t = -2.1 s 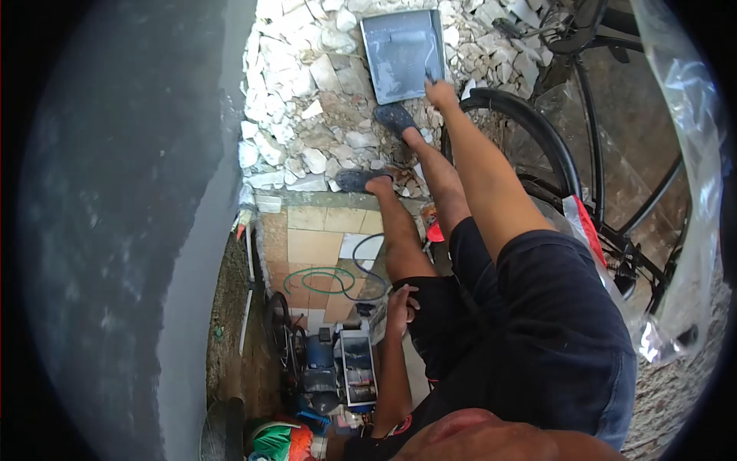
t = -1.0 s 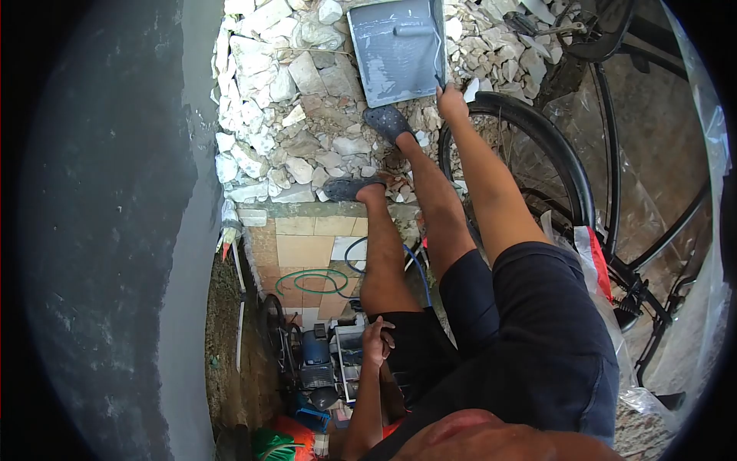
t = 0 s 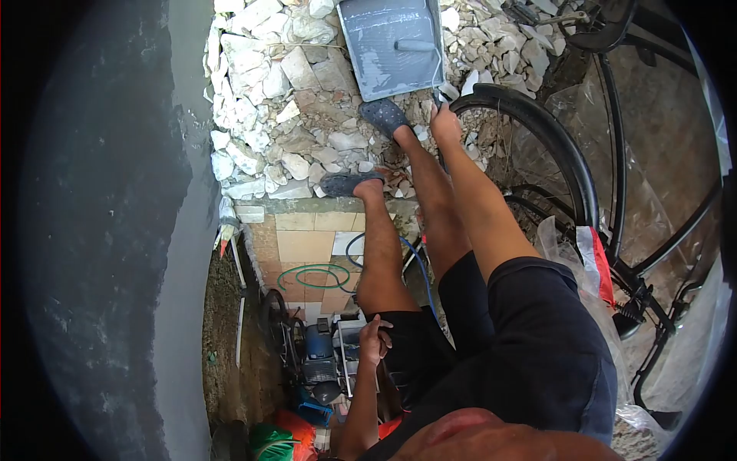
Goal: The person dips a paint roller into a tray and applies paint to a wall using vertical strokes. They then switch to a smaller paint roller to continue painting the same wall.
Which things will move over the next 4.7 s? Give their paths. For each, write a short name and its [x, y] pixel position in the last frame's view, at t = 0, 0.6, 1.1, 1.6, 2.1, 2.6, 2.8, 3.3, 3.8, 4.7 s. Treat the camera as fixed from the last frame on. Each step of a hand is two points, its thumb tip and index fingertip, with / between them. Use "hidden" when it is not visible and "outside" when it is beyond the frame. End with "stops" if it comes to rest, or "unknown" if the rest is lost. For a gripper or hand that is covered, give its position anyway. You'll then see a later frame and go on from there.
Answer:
small paint roller with dark handle: [436, 69] [427, 31] [422, 64] [434, 75] [482, 175] [544, 186] [516, 297] hidden hidden hidden
left hand: [374, 316]/[390, 327] [376, 315]/[392, 326] [377, 316]/[394, 327] [379, 320]/[393, 322] [347, 367]/[354, 355] [333, 370]/[342, 361] [343, 367]/[356, 360] [361, 364]/[372, 355] [357, 361]/[368, 353] [363, 352]/[371, 343]
right hand: [433, 107]/[442, 110] [430, 62]/[440, 67] [423, 97]/[433, 99] [432, 109]/[441, 118] [477, 220]/[483, 203] [516, 266]/[512, 223] [509, 324]/[499, 282] unknown

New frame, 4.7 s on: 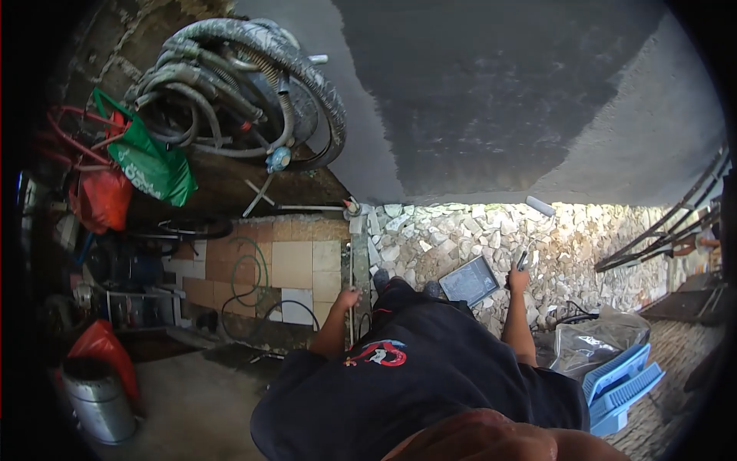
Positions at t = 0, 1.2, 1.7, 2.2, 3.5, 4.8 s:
small paint roller with dark handle: [534, 234] [492, 262] [506, 272] [505, 263] hidden hidden
left hand: [361, 287]/[361, 293] [346, 147]/[313, 134] [347, 137]/[325, 124] [345, 138]/[326, 127] [351, 230]/[352, 227] [349, 275]/[350, 282]
right hand: [514, 261]/[516, 270] [491, 281]/[495, 291] [493, 292]/[498, 299] [496, 284]/[501, 292] unknown

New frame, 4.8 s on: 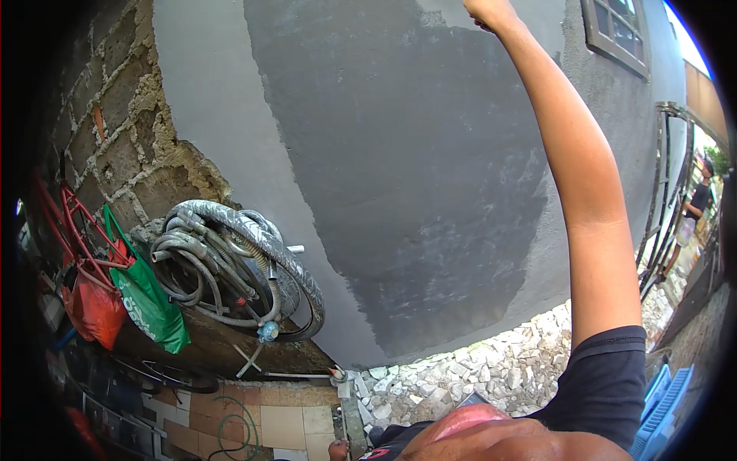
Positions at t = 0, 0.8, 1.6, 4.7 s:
small paint roller with dark handle: hidden [480, 21] [483, 69] hidden
left hand: [342, 431]/[344, 437] [347, 435]/[350, 441] [351, 432]/[351, 438] [337, 416]/[337, 422]
right hand: outside [480, 22]/[492, 41] [497, 97]/[506, 108] outside

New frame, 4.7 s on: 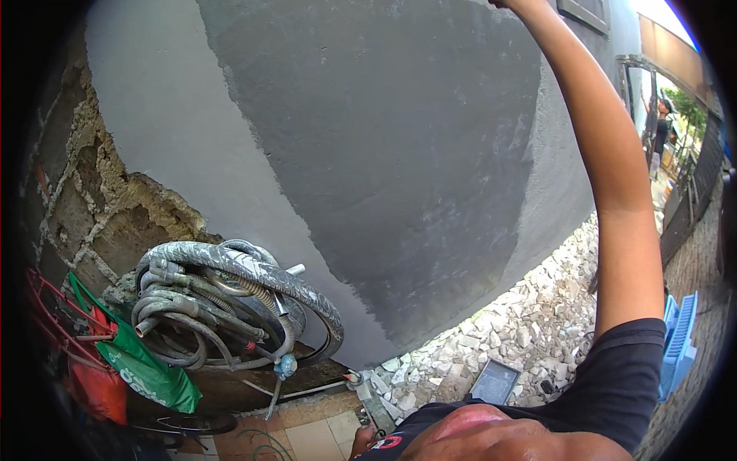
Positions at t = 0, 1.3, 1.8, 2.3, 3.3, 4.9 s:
small paint roller with dark handle: hidden [475, 5] [509, 73] outside [523, 347] [520, 346]
left hand: [374, 423]/[376, 429] [388, 411]/[388, 420] [402, 404]/[401, 410] [410, 394]/[412, 400] outside [549, 143]/[550, 141]
right hand: outside [492, 46]/[489, 20] [530, 119]/[527, 89] [497, 7]/outside [519, 377]/[522, 373] [523, 374]/[527, 370]

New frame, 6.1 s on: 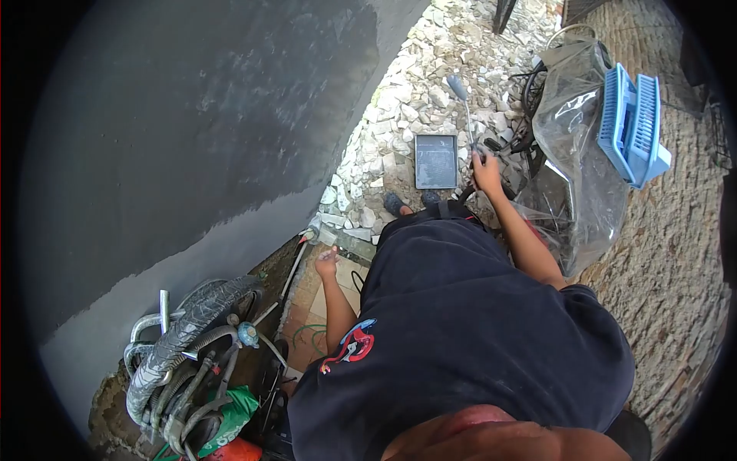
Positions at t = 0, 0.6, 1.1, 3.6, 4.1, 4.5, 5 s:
small paint roller with dark handle: [470, 121] [472, 32] outside hidden hidden hidden hidden
left hand: [334, 246]/[332, 252] [326, 240]/[332, 246] [310, 161]/[318, 163] [391, 185]/[392, 189] [395, 184]/[396, 186] unknown
right hand: [472, 154]/[473, 151] [468, 64]/[469, 61] outside unknown

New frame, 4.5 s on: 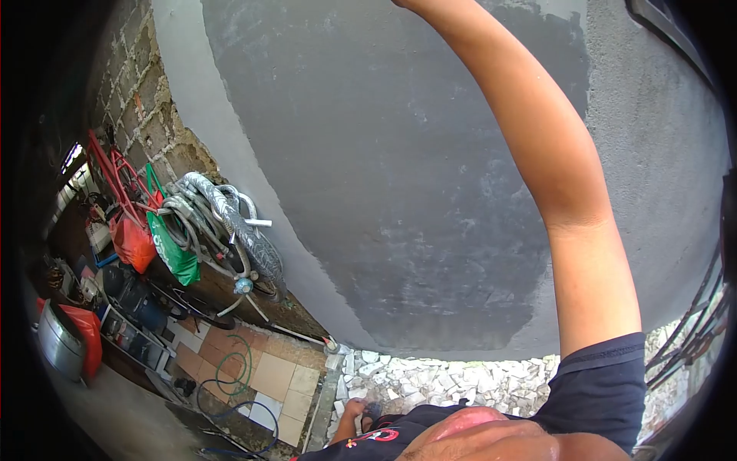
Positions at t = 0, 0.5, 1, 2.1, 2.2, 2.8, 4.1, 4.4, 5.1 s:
small paint roller with dark handle: hidden hidden [420, 7] [404, 9] [408, 5] [436, 48] [341, 190] [343, 139] outside

